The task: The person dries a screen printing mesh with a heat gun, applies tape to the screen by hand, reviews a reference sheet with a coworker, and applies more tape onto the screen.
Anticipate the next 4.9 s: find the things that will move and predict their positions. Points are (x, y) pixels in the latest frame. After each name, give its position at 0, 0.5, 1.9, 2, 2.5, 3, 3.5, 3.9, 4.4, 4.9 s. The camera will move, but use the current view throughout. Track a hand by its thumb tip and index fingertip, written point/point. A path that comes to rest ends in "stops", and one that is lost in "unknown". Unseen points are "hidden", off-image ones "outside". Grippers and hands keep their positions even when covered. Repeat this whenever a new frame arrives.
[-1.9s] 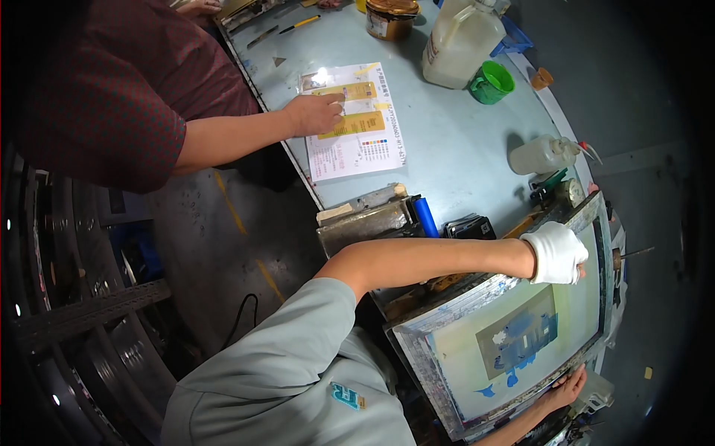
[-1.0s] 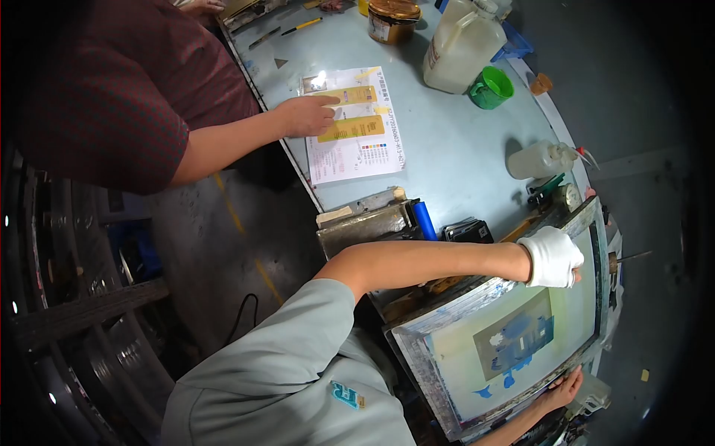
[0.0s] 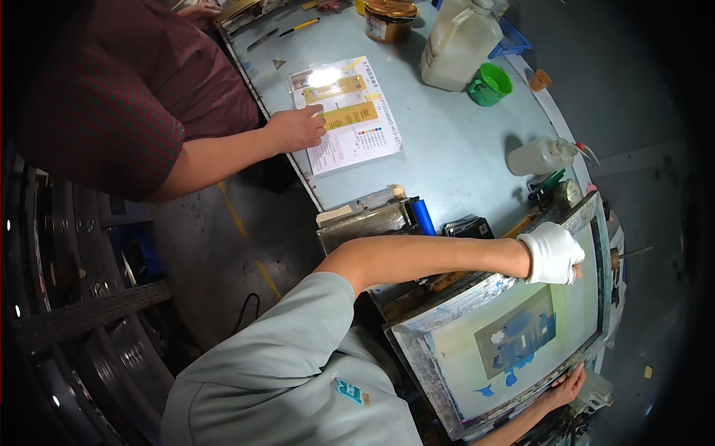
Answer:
left hand: (574, 275)/(563, 267) (575, 276)/(568, 266) (576, 263)/(565, 242) (576, 264)/(567, 242) (576, 277)/(570, 250) (574, 285)/(575, 260) (569, 257)/(567, 249) (588, 287)/(591, 281) (591, 297)/(602, 294) (589, 347)/(607, 347)
right hand: (582, 368)/(578, 365) (581, 366)/(577, 365) (581, 353)/(576, 357) (580, 353)/(576, 358) (581, 352)/(577, 357) (579, 352)/(576, 354) (582, 347)/(577, 353) (583, 348)/(578, 355) (584, 347)/(578, 352) (586, 354)/(580, 358)

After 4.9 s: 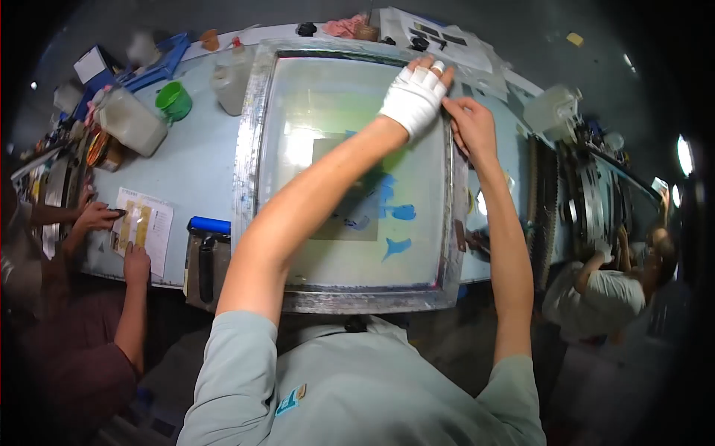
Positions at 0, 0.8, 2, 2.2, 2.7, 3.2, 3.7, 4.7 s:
yellow tape roll: hidden hidden hidden hidden hidden (474, 209) (539, 222) (570, 267)
left hand: (439, 94)/(452, 69) (378, 81)/(380, 70) (386, 84)/(387, 77) (383, 87)/(380, 82) (379, 90)/(396, 76) (377, 89)/(400, 73) (378, 88)/(401, 74) (419, 126)/(427, 140)
right hand: (446, 101)/(448, 112) (467, 107)/(464, 108) (467, 193)/(462, 174) (458, 193)/(453, 177) (463, 203)/(459, 188) (467, 204)/(468, 191) (535, 211)/(526, 207) (545, 234)/(542, 229)

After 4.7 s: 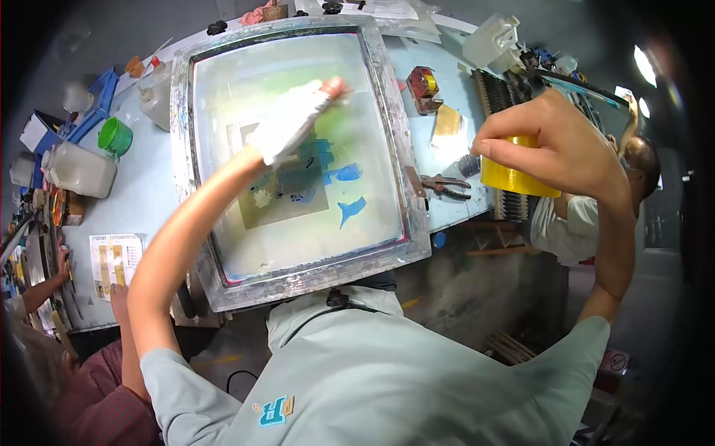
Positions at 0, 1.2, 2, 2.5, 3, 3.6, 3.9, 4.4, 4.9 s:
yellow tape roll: (518, 167) (426, 131) hidden hidden hidden hidden hidden (423, 132) (423, 132)
clear tape strip: hidden (319, 140) (311, 146) (306, 149) (307, 152) (311, 154) (311, 154) (309, 166) (283, 174)
left hand: (330, 81)/(348, 94) (233, 156)/(220, 170) (229, 170)/(217, 181) (232, 162)/(223, 171) (233, 163)/(222, 173) (236, 162)/(226, 171) (237, 164)/(226, 172) (233, 162)/(223, 171) (269, 225)/(247, 238)
right hand: (491, 149)/(488, 146) (417, 116)/(420, 112) (401, 132)/(418, 144) (397, 128)/(410, 139) (397, 128)/(411, 136) (395, 134)/(411, 137) (394, 136)/(410, 137) (399, 158)/(415, 159) (316, 118)/(293, 126)

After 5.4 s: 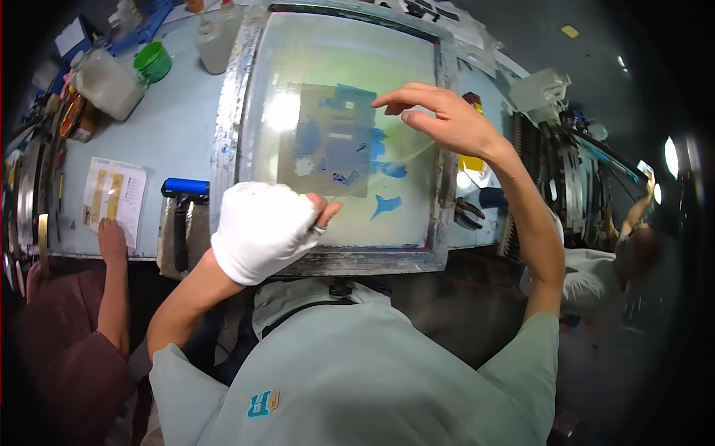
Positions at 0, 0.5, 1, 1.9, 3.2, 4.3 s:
clear tape strip: (371, 167) (380, 113) (365, 44) (362, 51) (355, 43) (342, 40)
left hand: (319, 207)/(306, 213) (309, 114)/(295, 121) (307, 30)/(282, 41) (302, 33)/(283, 38) (303, 31)/(282, 47) (306, 26)/(286, 46)
right hand: (416, 120)/(386, 108) (442, 120)/(442, 118) (424, 52)/(436, 64) (422, 55)/(438, 67) (289, 74)/(328, 40) (285, 74)/(315, 36)

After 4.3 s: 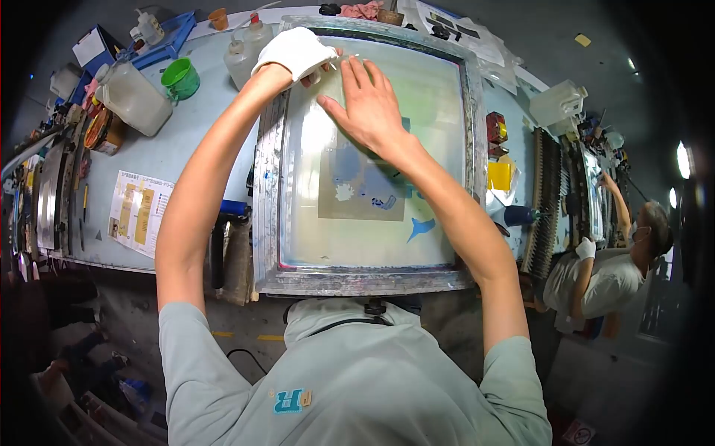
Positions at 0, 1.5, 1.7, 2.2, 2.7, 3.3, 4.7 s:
yellow tape roll: (499, 175) (499, 175) (499, 175) (499, 175) (499, 175) (500, 180) (523, 188)
clear tape strip: (378, 67) (383, 70) (385, 71) (401, 76) hidden hidden hidden
left hand: (343, 52)/(322, 71) (319, 42)/(310, 64) (320, 43)/(309, 59) (345, 60)/(326, 61) (406, 85)/(417, 74) (419, 94)/(421, 73) (483, 205)/(459, 192)
right hand: (324, 100)/(351, 62) (359, 93)/(383, 63) (400, 94)/(427, 71) (406, 102)/(428, 76) (421, 98)/(438, 74) (495, 175)/(492, 163) (521, 179)/(513, 163)

